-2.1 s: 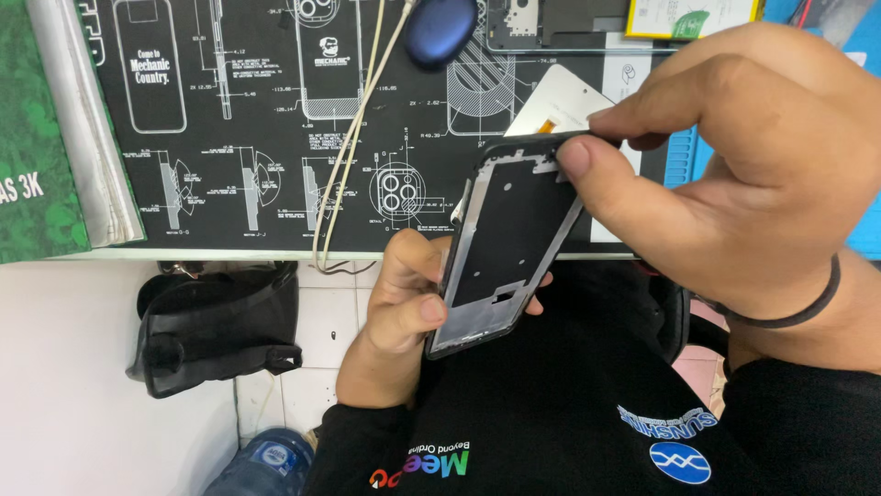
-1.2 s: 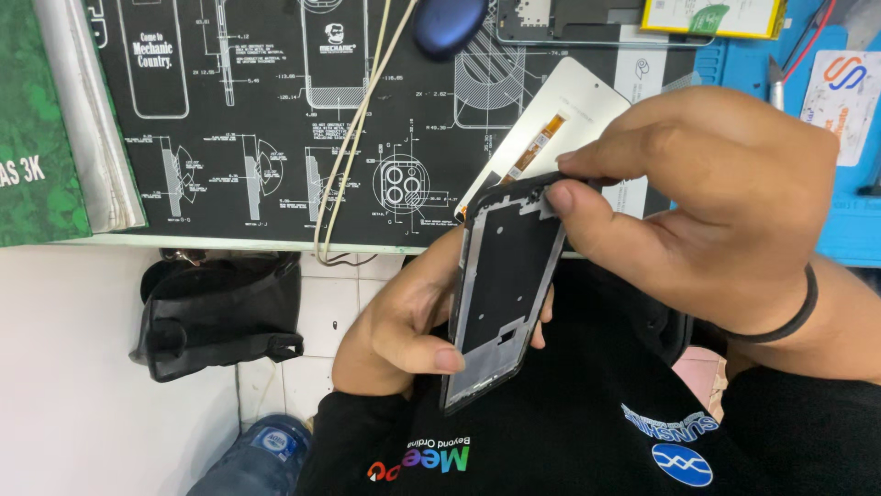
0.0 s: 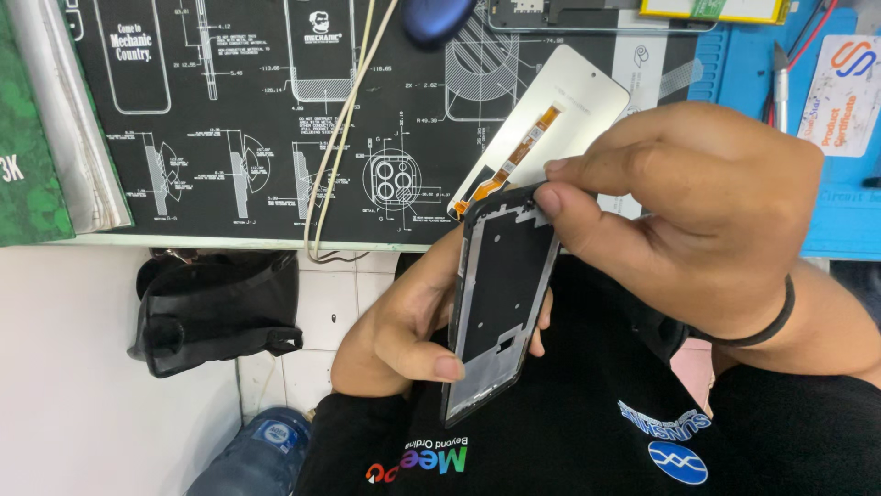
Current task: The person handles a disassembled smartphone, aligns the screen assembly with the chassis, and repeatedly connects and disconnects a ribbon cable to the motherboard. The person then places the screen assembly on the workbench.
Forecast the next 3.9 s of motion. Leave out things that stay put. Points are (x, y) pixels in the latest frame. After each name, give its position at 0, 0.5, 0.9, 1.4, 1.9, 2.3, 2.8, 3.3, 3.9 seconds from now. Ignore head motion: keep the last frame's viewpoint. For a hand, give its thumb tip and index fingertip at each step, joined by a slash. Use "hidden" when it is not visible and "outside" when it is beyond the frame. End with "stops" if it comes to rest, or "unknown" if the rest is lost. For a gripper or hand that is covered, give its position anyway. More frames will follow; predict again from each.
black smartphone chassis: (500, 296) (566, 365) (583, 371) (644, 372) (698, 373) (707, 373) (600, 329) (575, 288) (603, 272)
screen assembly with orange ribbon cable: (548, 131) (548, 131) (548, 131) (548, 131) (548, 131) (548, 131) (548, 131) (548, 131) (739, 216)
left hand: (469, 363)/(543, 224) (518, 418)/(586, 278) (518, 415)/(613, 306) (588, 424)/(672, 319) (634, 424)/(719, 306) (641, 427)/(723, 313) (592, 402)/(619, 262) (581, 320)/(569, 216) (611, 300)/(589, 197)
right hand: (542, 194)/(580, 179) (634, 278)/(658, 256) (653, 325)/(680, 289) (723, 311)/(750, 284) (791, 303)/(821, 273) (798, 304)/(831, 268) (831, 262)/(824, 218) (724, 331)/(672, 310) (832, 299)/(737, 290)

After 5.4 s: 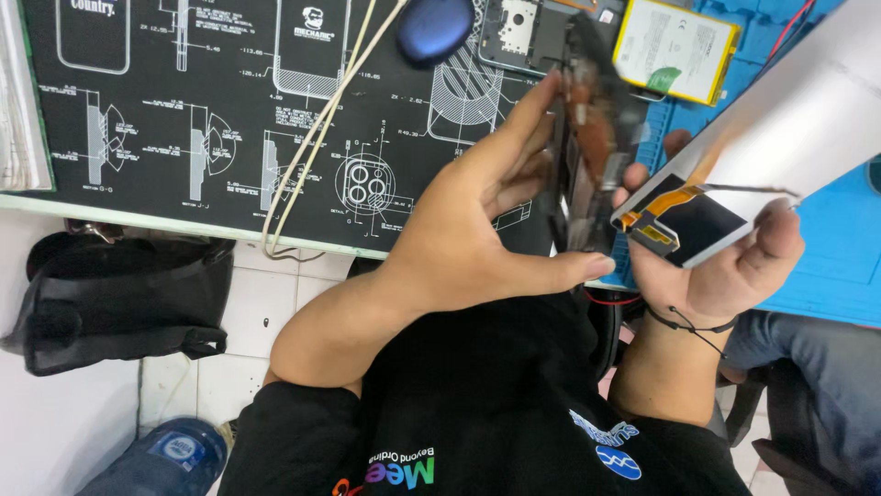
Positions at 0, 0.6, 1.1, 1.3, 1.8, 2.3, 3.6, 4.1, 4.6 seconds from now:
black smartphone chassis: (589, 138) (573, 174) (601, 173) (597, 184) (594, 197) (606, 196) (679, 127) (692, 133) (680, 125)
screen assembly with orange ribbon cable: (757, 138) (784, 184) (707, 186) (679, 185) (674, 195) (686, 183) hidden hidden hidden
left hand: (598, 270)/(546, 77) (598, 279)/(577, 108) (629, 276)/(616, 127) (617, 285)/(618, 144) (600, 299)/(611, 161) (611, 298)/(620, 179) (642, 176)/(638, 137) (645, 209)/(642, 169) (637, 204)/(635, 148)
right hand: (791, 211)/(718, 150) (699, 282)/(731, 187) (642, 274)/(666, 185) (624, 285)/(649, 195) (609, 303)/(638, 206) (611, 306)/(637, 209) (700, 171)/(759, 147) (676, 172)/(735, 156) (666, 161)/(694, 140)

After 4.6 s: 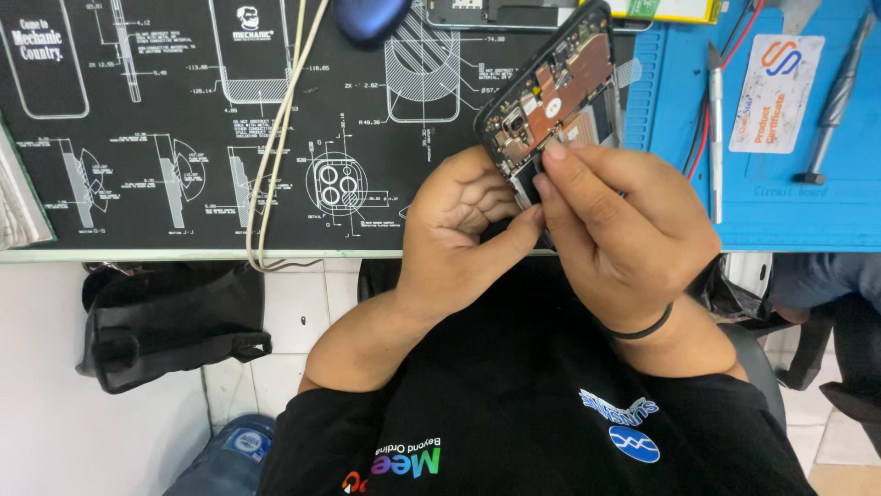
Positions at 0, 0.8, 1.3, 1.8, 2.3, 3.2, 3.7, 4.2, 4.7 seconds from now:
black smartphone chassis: (557, 117) (566, 87) (545, 78) (499, 72) (443, 104) (502, 112) (469, 122) (456, 122) (450, 128)
left hand: (537, 218)/(518, 150) (542, 190)/(523, 143) (520, 180)/(499, 128) (470, 142)/(455, 92) (431, 128)/(414, 79) (480, 151)/(468, 88) (448, 161)/(435, 101) (438, 157)/(426, 108) (430, 163)/(418, 113)
right hand: (542, 169)/(555, 146) (544, 141)/(555, 115) (527, 145)/(531, 102) (479, 135)/(480, 70) (450, 118)/(442, 78) (470, 103)/(514, 16) (445, 129)/(489, 32) (426, 126)/(465, 35) (428, 131)/(454, 92)

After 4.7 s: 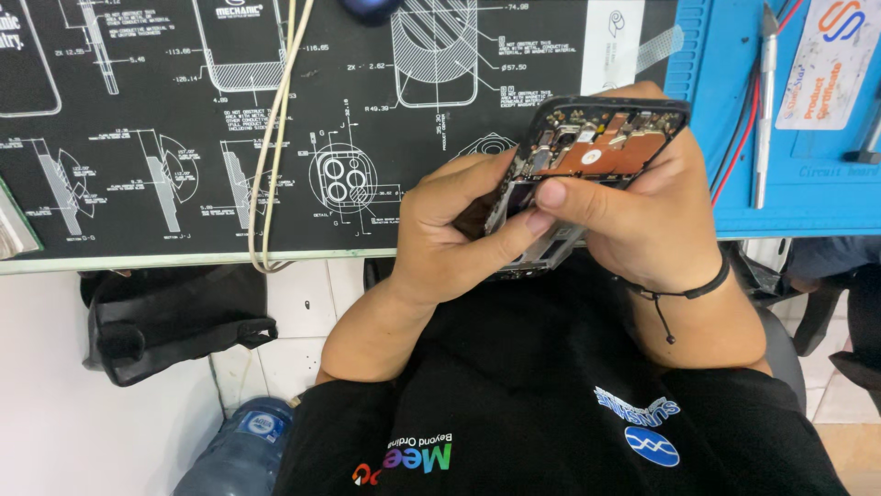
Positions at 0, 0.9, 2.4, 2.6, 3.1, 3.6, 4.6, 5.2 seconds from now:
black smartphone chassis: (578, 182) (570, 180) (609, 178) (608, 175) (623, 168) (615, 181) (632, 164) (620, 143)
left hand: (540, 223)/(532, 161) (532, 214)/(525, 157) (565, 210)/(563, 158) (562, 204)/(561, 151) (573, 197)/(572, 152) (568, 206)/(570, 152) (585, 217)/(580, 129) (573, 201)/(569, 123)
right hand: (548, 188)/(584, 132) (548, 188)/(572, 143) (602, 177)/(627, 146) (597, 169)/(624, 128) (611, 166)/(654, 76) (595, 186)/(653, 65) (620, 156)/(688, 35) (606, 139)/(670, 10)

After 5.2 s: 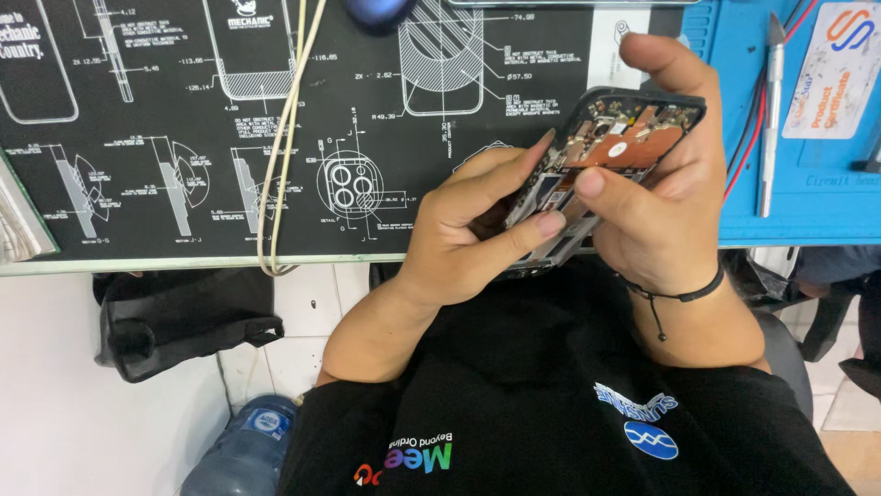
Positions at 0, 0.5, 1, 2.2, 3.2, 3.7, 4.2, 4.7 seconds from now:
black smartphone chassis: (595, 176) (610, 165) (613, 183) (615, 173) (603, 191) (601, 185) (603, 170) (646, 198)
left hand: (551, 229)/(545, 156) (558, 213)/(557, 138) (565, 229)/(561, 156) (570, 213)/(563, 156) (554, 228)/(551, 174) (551, 220)/(548, 165) (551, 213)/(542, 152) (579, 245)/(575, 165)
right hand: (579, 175)/(642, 50) (587, 173)/(648, 60) (587, 193)/(665, 62) (606, 171)/(664, 80) (583, 186)/(669, 92) (583, 190)/(661, 92) (581, 181)/(644, 62) (609, 215)/(703, 97)

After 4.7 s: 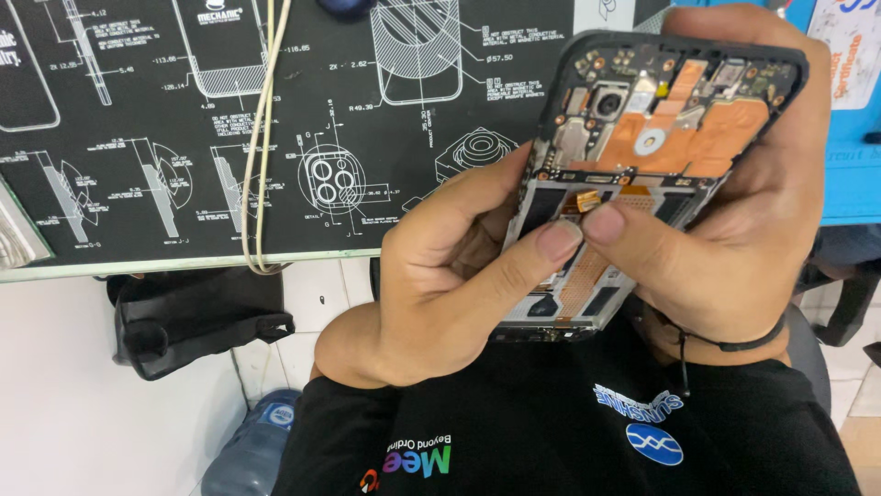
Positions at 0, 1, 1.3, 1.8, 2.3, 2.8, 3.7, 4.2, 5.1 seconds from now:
black smartphone chassis: (626, 186) (643, 243) (633, 239) (673, 223) (775, 215) (734, 196) (670, 230) (741, 192) (730, 147)
left hand: (549, 245)/(540, 149) (546, 292)/(546, 219) (541, 287)/(541, 215) (573, 280)/(571, 206) (635, 282)/(647, 190) (588, 273)/(592, 184) (529, 295)/(543, 198) (564, 273)/(573, 174) (566, 230)/(568, 153)
right hand: (581, 209)/(696, 53) (587, 285)/(730, 118) (580, 279)/(706, 125) (617, 265)/(741, 104) (700, 252)/outside (658, 243)/(863, 14) (610, 260)/(814, 81) (634, 248)/outside (633, 208)/(864, 1)

